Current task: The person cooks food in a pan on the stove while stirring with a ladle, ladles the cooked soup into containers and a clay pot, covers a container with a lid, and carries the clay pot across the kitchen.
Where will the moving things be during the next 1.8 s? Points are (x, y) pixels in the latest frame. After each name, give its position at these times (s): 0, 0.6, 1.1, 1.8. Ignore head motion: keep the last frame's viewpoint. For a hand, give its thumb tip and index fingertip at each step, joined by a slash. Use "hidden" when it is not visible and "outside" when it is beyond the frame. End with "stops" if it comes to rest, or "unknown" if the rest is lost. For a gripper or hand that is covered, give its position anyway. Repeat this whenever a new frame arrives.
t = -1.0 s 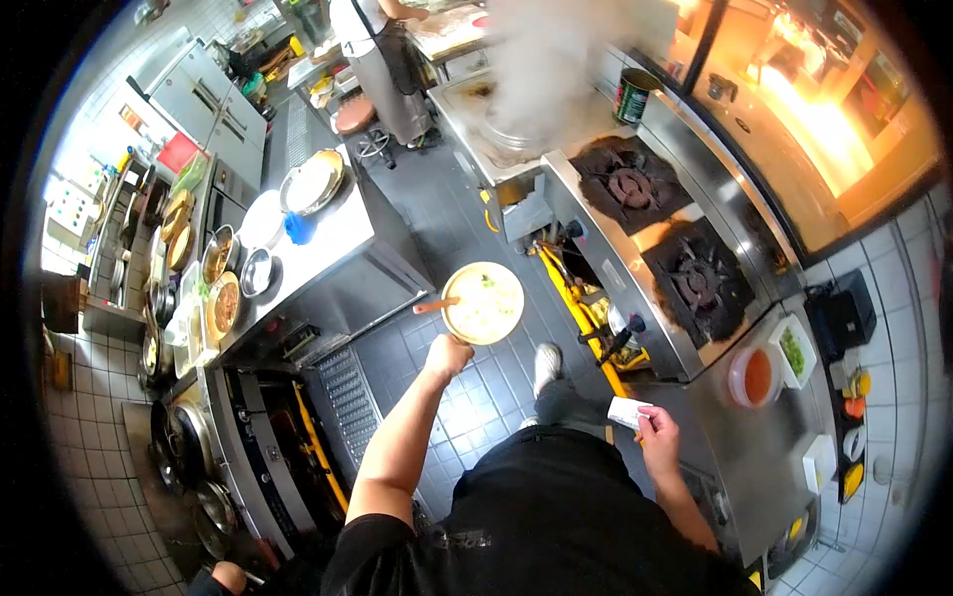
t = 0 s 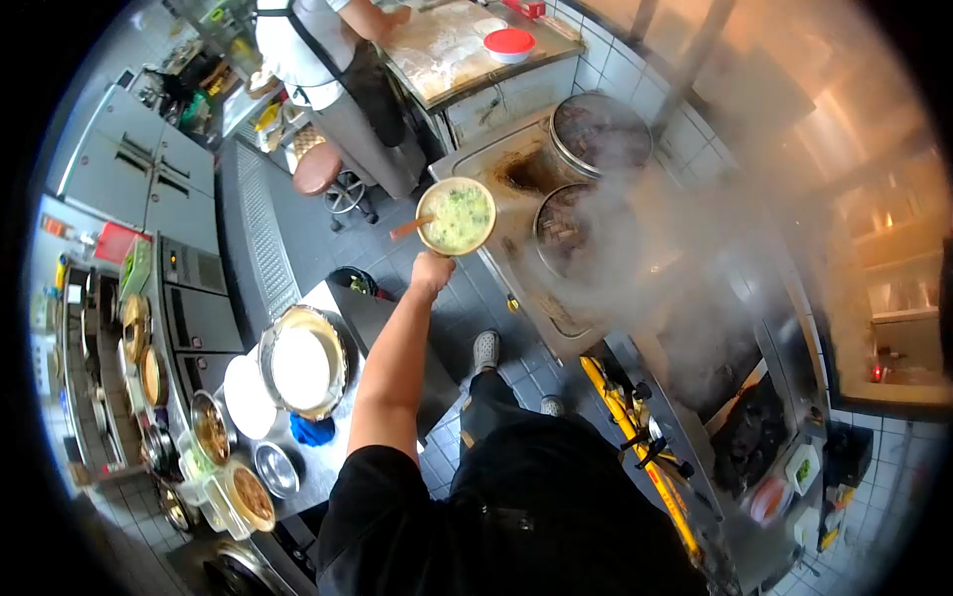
cream clay pot of soup: (456, 216) (452, 157) (449, 157) (435, 147)
white paper slip: hidden hidden (584, 382) (484, 217)
left hand: (450, 265)/(449, 268) (445, 195)/(446, 201) (450, 194)/(446, 194) (404, 226)/(385, 217)
right hand: (655, 512)/(655, 514) (609, 500)/(609, 500) (592, 397)/(598, 391) (489, 225)/(499, 220)

